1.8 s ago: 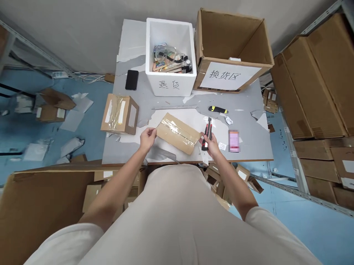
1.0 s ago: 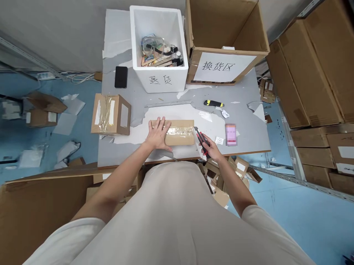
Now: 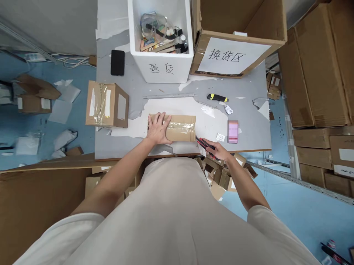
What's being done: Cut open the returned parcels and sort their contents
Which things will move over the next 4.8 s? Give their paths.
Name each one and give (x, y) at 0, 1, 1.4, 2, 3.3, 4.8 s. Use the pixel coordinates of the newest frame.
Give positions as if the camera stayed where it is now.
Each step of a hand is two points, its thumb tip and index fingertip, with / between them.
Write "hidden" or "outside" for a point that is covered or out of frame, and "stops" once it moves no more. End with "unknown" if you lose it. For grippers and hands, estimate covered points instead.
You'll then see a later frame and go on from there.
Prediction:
red and black utility knife: (206, 146) (200, 130) (199, 119) (200, 137) (172, 132) (208, 138)
left hand: (172, 142)/(171, 116) (153, 138)/(155, 133) (153, 121)/(154, 125) (157, 142)/(156, 137) (166, 145)/(170, 138) (172, 147)/(169, 119)
right hand: (206, 148)/(202, 139) (192, 138)/(198, 135) (192, 121)/(198, 122) (193, 143)/(198, 139) (181, 134)/(165, 130) (210, 141)/(210, 132)

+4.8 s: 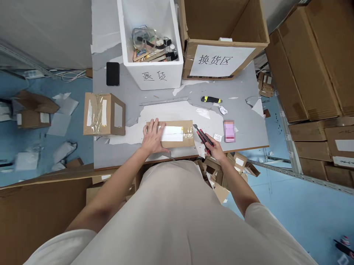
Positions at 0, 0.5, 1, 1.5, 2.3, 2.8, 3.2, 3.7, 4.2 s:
long brown cardboard parcel: (171, 134) (171, 134) (170, 134) (170, 134) (168, 124) stops
red and black utility knife: (204, 139) (204, 138) (206, 148) (209, 152) (192, 108) (190, 109) (193, 141) (195, 114) (201, 132)
left hand: (169, 151)/(164, 124) (169, 149)/(165, 123) (169, 149)/(164, 123) (170, 146)/(164, 122) (149, 136)/(149, 135) (153, 136)/(155, 135) (160, 109)/(160, 106) (151, 138)/(147, 136) (168, 143)/(162, 117)
right hand: (205, 142)/(206, 133) (205, 143)/(203, 134) (207, 152)/(204, 143) (214, 155)/(211, 151) (188, 111)/(187, 109) (188, 115)/(188, 112) (194, 144)/(193, 142) (196, 117)/(195, 115) (201, 136)/(202, 126)

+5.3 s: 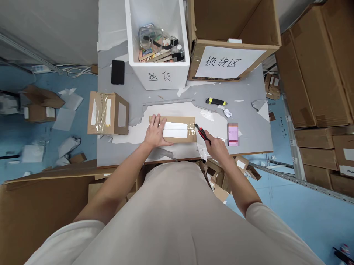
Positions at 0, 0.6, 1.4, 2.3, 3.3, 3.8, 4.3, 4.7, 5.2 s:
red and black utility knife: (203, 135) (204, 141) (212, 146) (204, 136) (206, 142) (209, 152) (211, 133) (206, 133) (201, 142)
left hand: (172, 145)/(166, 118) (172, 146)/(166, 119) (171, 145)/(166, 119) (172, 145)/(166, 119) (173, 146)/(166, 118) (172, 147)/(166, 118) (164, 134)/(152, 114) (155, 141)/(151, 132) (165, 145)/(171, 139)
right hand: (207, 142)/(205, 130) (211, 146)/(205, 136) (213, 149)/(211, 139) (206, 141)/(207, 131) (209, 149)/(206, 138) (214, 155)/(212, 145) (210, 135)/(213, 128) (206, 140)/(211, 131) (180, 130)/(178, 119)

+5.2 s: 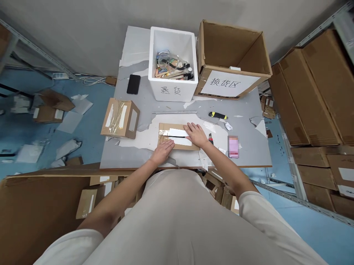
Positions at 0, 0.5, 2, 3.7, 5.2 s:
left hand: (171, 150)/(177, 144) (170, 150)/(176, 145) (178, 147)/(174, 146) (176, 149)/(176, 150) unknown
right hand: (186, 136)/(184, 126) (188, 118)/(189, 121) (188, 142)/(187, 144) (179, 148)/(180, 145) (154, 139)/(150, 136)

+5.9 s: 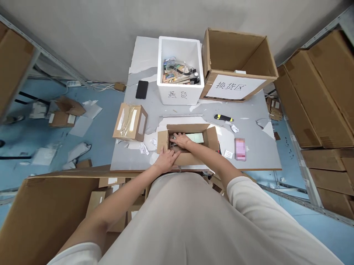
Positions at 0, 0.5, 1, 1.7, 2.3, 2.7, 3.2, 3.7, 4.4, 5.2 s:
long brown cardboard parcel: (188, 144) (186, 126) (190, 122) (193, 126) stops
green and white product box: (193, 138) (210, 121) (194, 150) (195, 148) (197, 150) (197, 150) (194, 150) (195, 152) (197, 170) (197, 170)
pink bottle: hidden hidden hidden hidden hidden (197, 150) (193, 150) (205, 148) (197, 131) (198, 133)
left hand: (178, 166)/(180, 152) (178, 141)/(180, 133) (180, 141)/(181, 126) (195, 151)/(190, 139) (189, 153)/(197, 142) (193, 159)/(199, 143) (193, 158)/(193, 139) (196, 161)/(195, 141) (191, 158)/(194, 145) (185, 152)/(194, 146)
right hand: (177, 144)/(172, 142) (209, 133)/(208, 115) (195, 157)/(193, 148) (200, 142)/(204, 137) (195, 159)/(192, 154) (201, 157)/(201, 155) (195, 151)/(190, 145) (214, 151)/(210, 137) (215, 110)/(206, 104) (217, 112)/(209, 107)

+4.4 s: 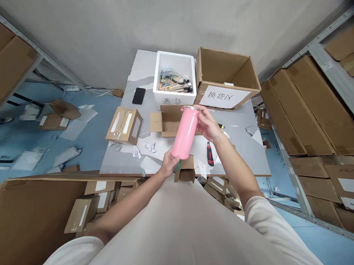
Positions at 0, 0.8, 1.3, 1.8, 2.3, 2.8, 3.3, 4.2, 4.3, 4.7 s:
green and white product box: (185, 170) (185, 170) (185, 170) (185, 170) (185, 170) (185, 170) (186, 170) (184, 153) stops
pink bottle: (185, 132) (186, 134) (187, 136) (187, 133) (186, 135) (186, 135) (192, 143) (186, 153) (185, 152) (182, 157)
left hand: (178, 157)/(183, 147) (173, 151)/(183, 147) (181, 159)/(178, 146) (171, 150)/(183, 148) (170, 147)/(183, 148) (170, 149)/(181, 149) (182, 165)/(181, 164) (180, 147)/(180, 151) stops
right hand: (199, 112)/(193, 108) (201, 114)/(196, 111) (197, 118)/(197, 114) (204, 116)/(199, 112) (200, 116)/(199, 114) (198, 120)/(199, 115) (204, 132)/(206, 126) (191, 159)/(186, 150) (188, 159)/(183, 151) (185, 164)/(180, 154)

